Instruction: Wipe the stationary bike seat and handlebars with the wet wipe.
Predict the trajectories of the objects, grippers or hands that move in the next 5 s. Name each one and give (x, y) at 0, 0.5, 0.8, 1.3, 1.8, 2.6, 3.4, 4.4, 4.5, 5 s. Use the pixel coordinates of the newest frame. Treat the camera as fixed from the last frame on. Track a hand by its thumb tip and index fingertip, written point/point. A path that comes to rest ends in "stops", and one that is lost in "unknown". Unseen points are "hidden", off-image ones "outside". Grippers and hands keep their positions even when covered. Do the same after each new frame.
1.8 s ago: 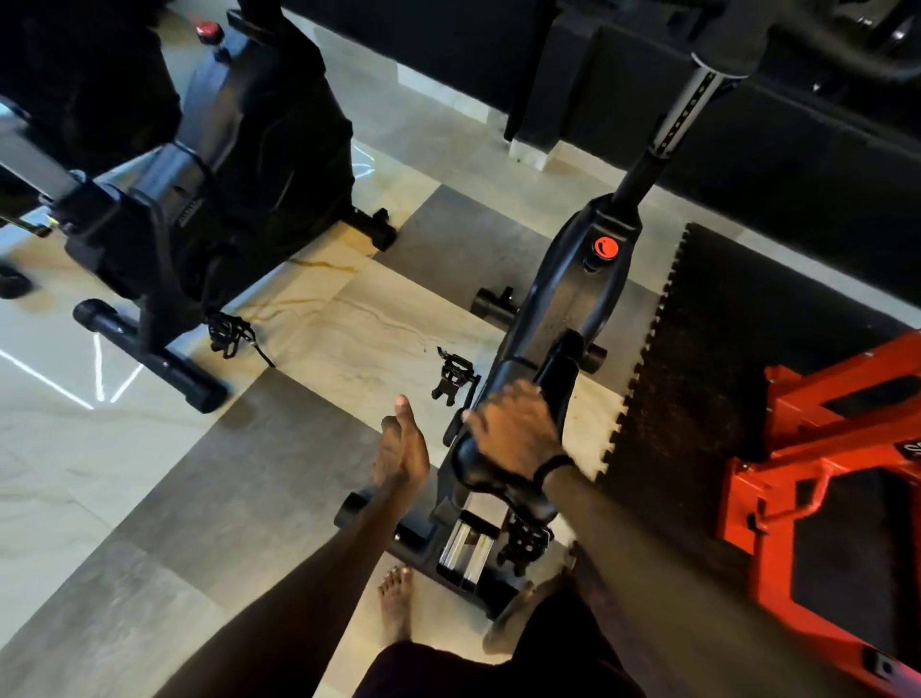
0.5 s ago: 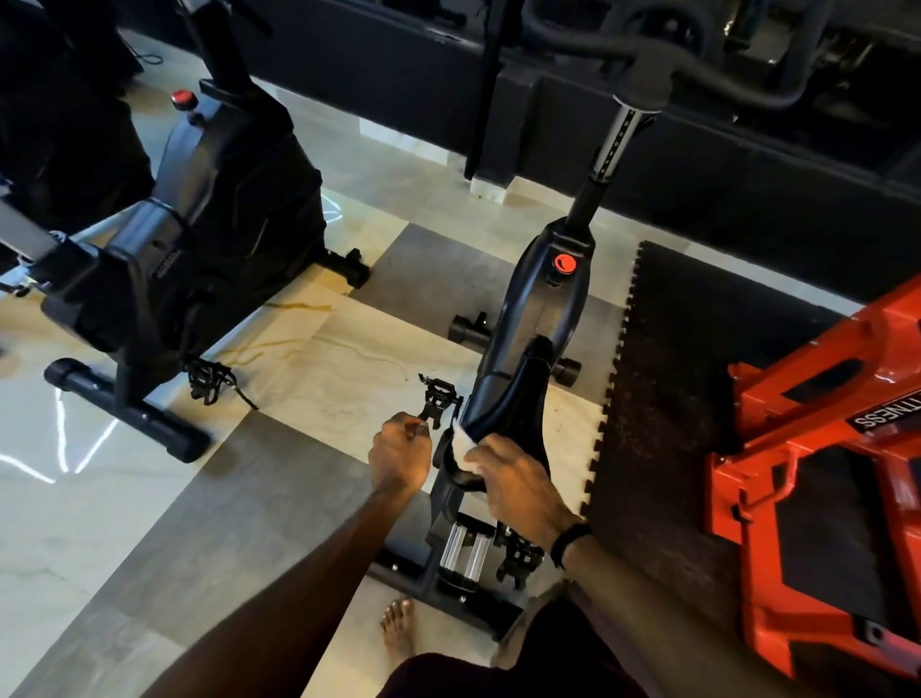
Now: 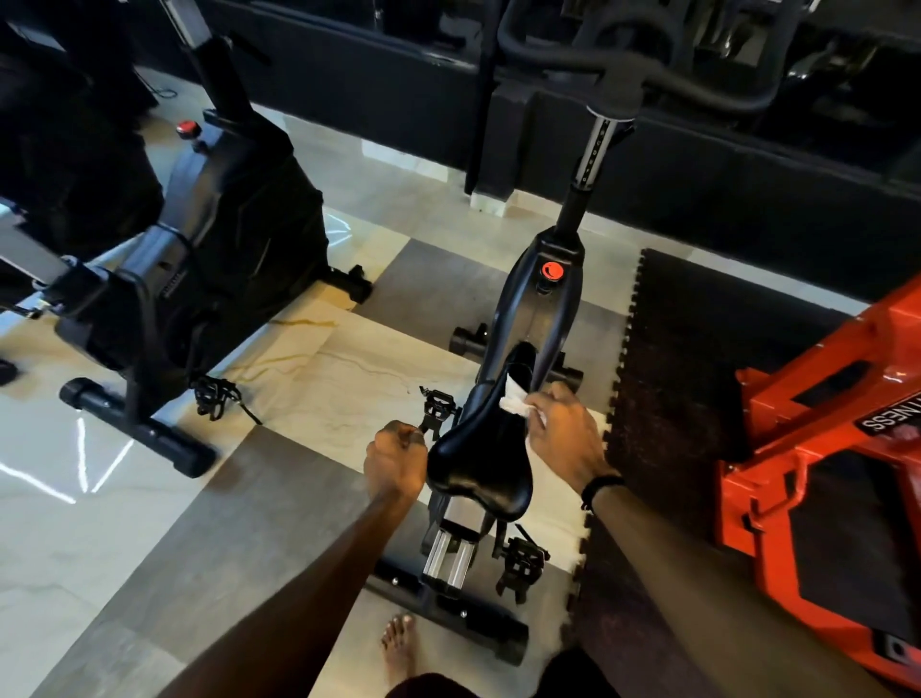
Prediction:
white wet wipe: (515, 399) (683, 421) (795, 410) (798, 324) (739, 211) (786, 149) (804, 73) (707, 89) (688, 94) (701, 109)
left hand: (415, 434)/(420, 434) (704, 425)/(708, 417) (774, 411)/(783, 404) (754, 341)/(767, 320) (741, 196)/(741, 214) (738, 174)/(748, 159) (806, 11)/(813, 29) (643, 72)/(664, 74) (643, 70)/(664, 75) (703, 58)/(724, 74)
right hand: (534, 411)/(526, 403) (687, 423)/(694, 427) (814, 425)/(809, 402) (833, 305)/(822, 308) (769, 182)/(776, 187) (823, 89)/(821, 92) (796, 69)/(803, 57) (694, 103)/(701, 62) (676, 125)/(685, 84) (686, 104)/(683, 94)

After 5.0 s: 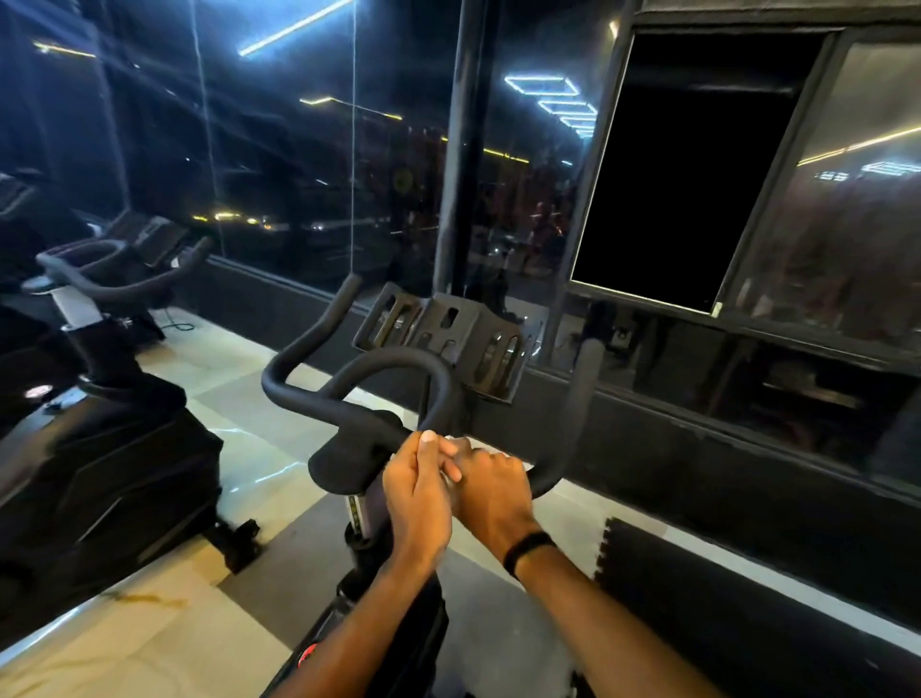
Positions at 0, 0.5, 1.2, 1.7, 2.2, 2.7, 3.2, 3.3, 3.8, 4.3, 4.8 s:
white wet wipe: (479, 471) (507, 483) (470, 479) (516, 485) (493, 479) (468, 488) (535, 471) (531, 465) (536, 446) (578, 414) (552, 444)
left hand: (423, 435)/(454, 457) (456, 418)/(470, 439) (455, 406)/(466, 423) (495, 387)/(494, 398) (476, 377)/(490, 386) (445, 382)/(468, 394) (518, 400)/(518, 409) (519, 391)/(519, 402) (548, 424)/(549, 431) (552, 407)/(547, 399) (522, 401)/(530, 394)
right hand: (451, 467)/(455, 449) (527, 515)/(529, 477) (482, 519)/(487, 493) (563, 461)/(548, 450) (502, 468)/(484, 436) (477, 468)/(489, 482) (578, 450)/(565, 422) (571, 432)/(568, 405) (601, 369)/(587, 363) (616, 360)/(632, 357) (560, 387)/(596, 364)

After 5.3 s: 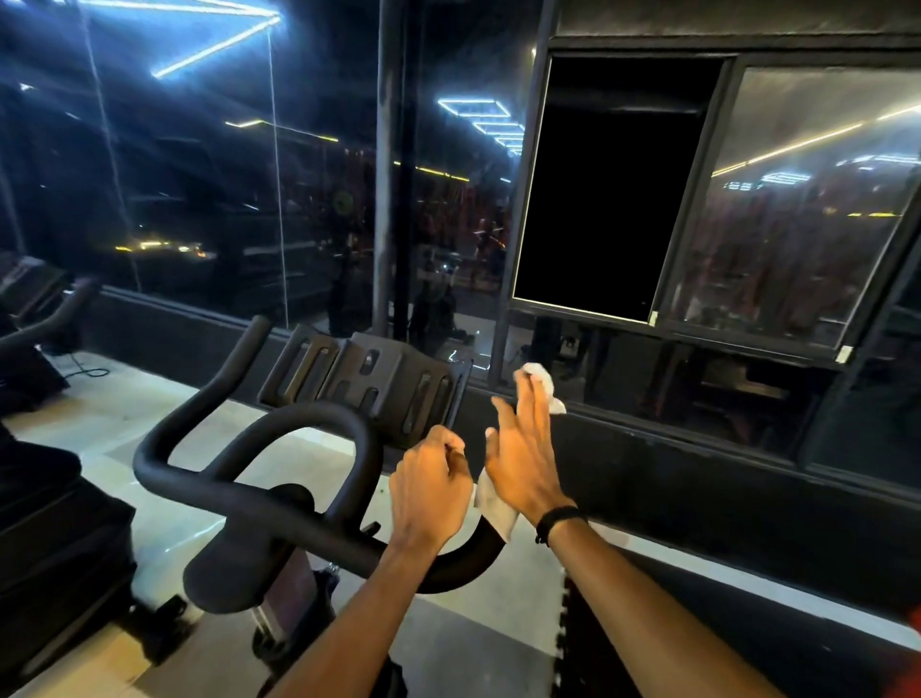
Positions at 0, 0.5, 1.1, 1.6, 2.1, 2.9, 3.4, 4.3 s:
white wet wipe: (497, 496) (498, 483) (499, 412) (515, 415) (520, 504) (379, 471) (337, 476) (343, 453)
left hand: (452, 451)/(461, 450) (451, 454)/(460, 451) (452, 449)/(459, 449) (446, 445)/(453, 440) (438, 448)/(448, 447) (255, 447)/(271, 456) (292, 437)/(287, 464) (285, 434)/(282, 451)
right hand: (491, 427)/(495, 396) (513, 420)/(509, 440) (478, 435)/(490, 460) (534, 384)/(512, 401) (465, 511)/(447, 536) (277, 516)/(322, 522) (336, 441)/(343, 466) (350, 437)/(349, 350)

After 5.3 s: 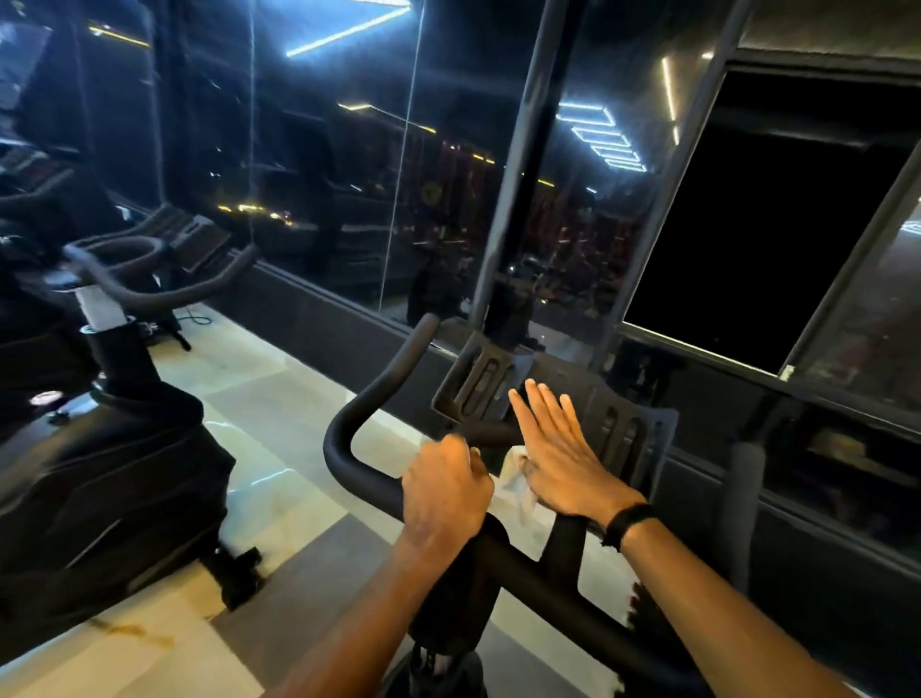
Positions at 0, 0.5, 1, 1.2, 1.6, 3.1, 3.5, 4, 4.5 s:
white wet wipe: (515, 482) (500, 476) (480, 495) hidden hidden (503, 518) (472, 620) outside hidden
left hand: (474, 446)/(469, 455) (402, 414)/(415, 418) (341, 446)/(351, 429) (354, 447)/(352, 423) (341, 471)/(340, 445) (330, 523)/(347, 510) (454, 646)/(458, 641) outside unknown
right hand: (528, 451)/(519, 382) (484, 411)/(463, 385) (412, 414)/(410, 398) (372, 430)/(386, 430) (376, 422)/(409, 414) (424, 518)/(402, 484) (477, 619)/(461, 600) outside unknown

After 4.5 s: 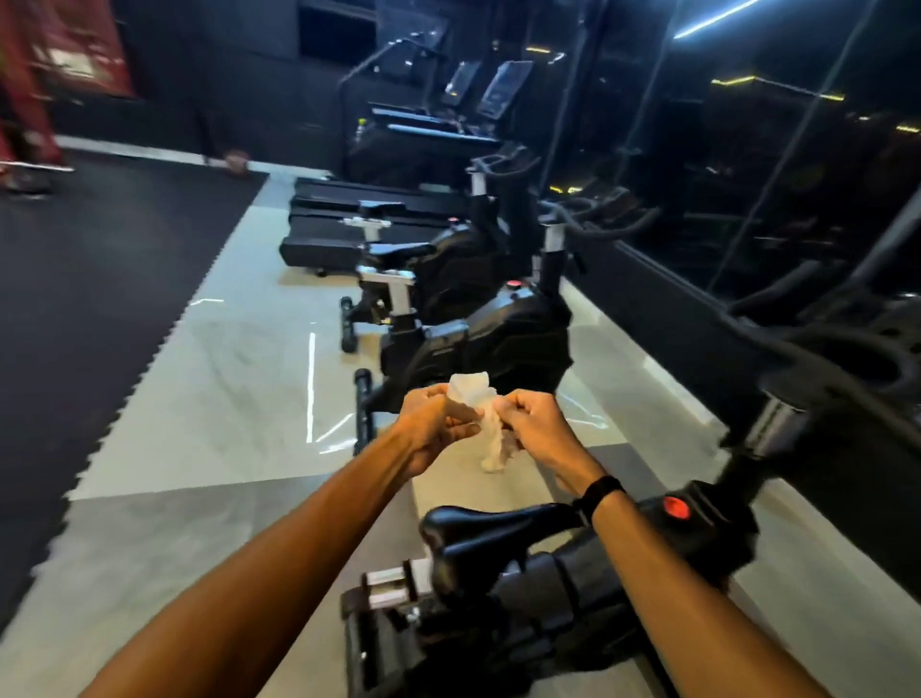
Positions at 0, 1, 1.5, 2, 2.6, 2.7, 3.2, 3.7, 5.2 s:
white wet wipe: (481, 413) (173, 277) (257, 235) (309, 234) (429, 266) (458, 266) (520, 284) (604, 277) (810, 279)
left hand: (477, 421)/(478, 396) (146, 295)/(155, 288) (245, 245)/(251, 235) (305, 227)/(314, 226) (422, 249)/(427, 255) (442, 257)/(452, 258) (525, 275)/(521, 267) (606, 264)/(604, 261) (801, 271)/(814, 268)
right hand: (496, 403)/(493, 421) (200, 278)/(198, 278) (265, 224)/(263, 222) (301, 224)/(315, 228) (447, 258)/(444, 259) (472, 258)/(472, 259) (530, 296)/(520, 279) (630, 290)/(612, 274) (838, 277)/(850, 265)

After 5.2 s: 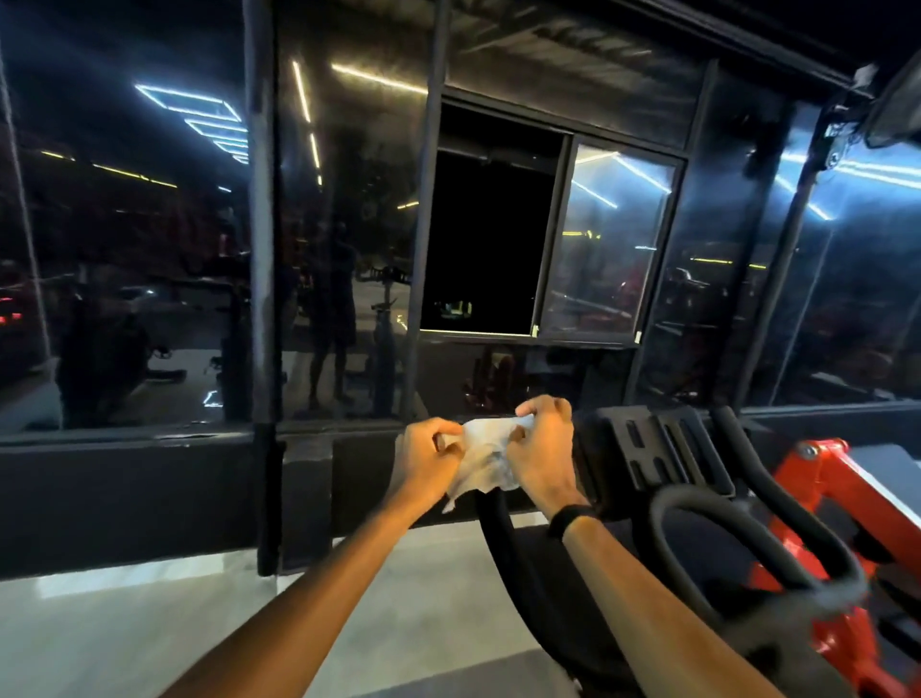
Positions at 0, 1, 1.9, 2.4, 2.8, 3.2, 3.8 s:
white wet wipe: (485, 455) (493, 487) (500, 525) (491, 578) (505, 546) (521, 566) (561, 581)
left hand: (454, 446)/(465, 433) (437, 470)/(443, 437) (469, 459)/(461, 431) (436, 465)/(433, 443) (452, 480)/(447, 458) (488, 489)/(484, 466) (511, 499)/(511, 478)
right hand: (524, 437)/(519, 413) (465, 531)/(496, 532) (481, 559)/(514, 544) (450, 511)/(534, 429) (470, 567)/(490, 582) (479, 596)/(552, 522) (538, 592)/(556, 610)

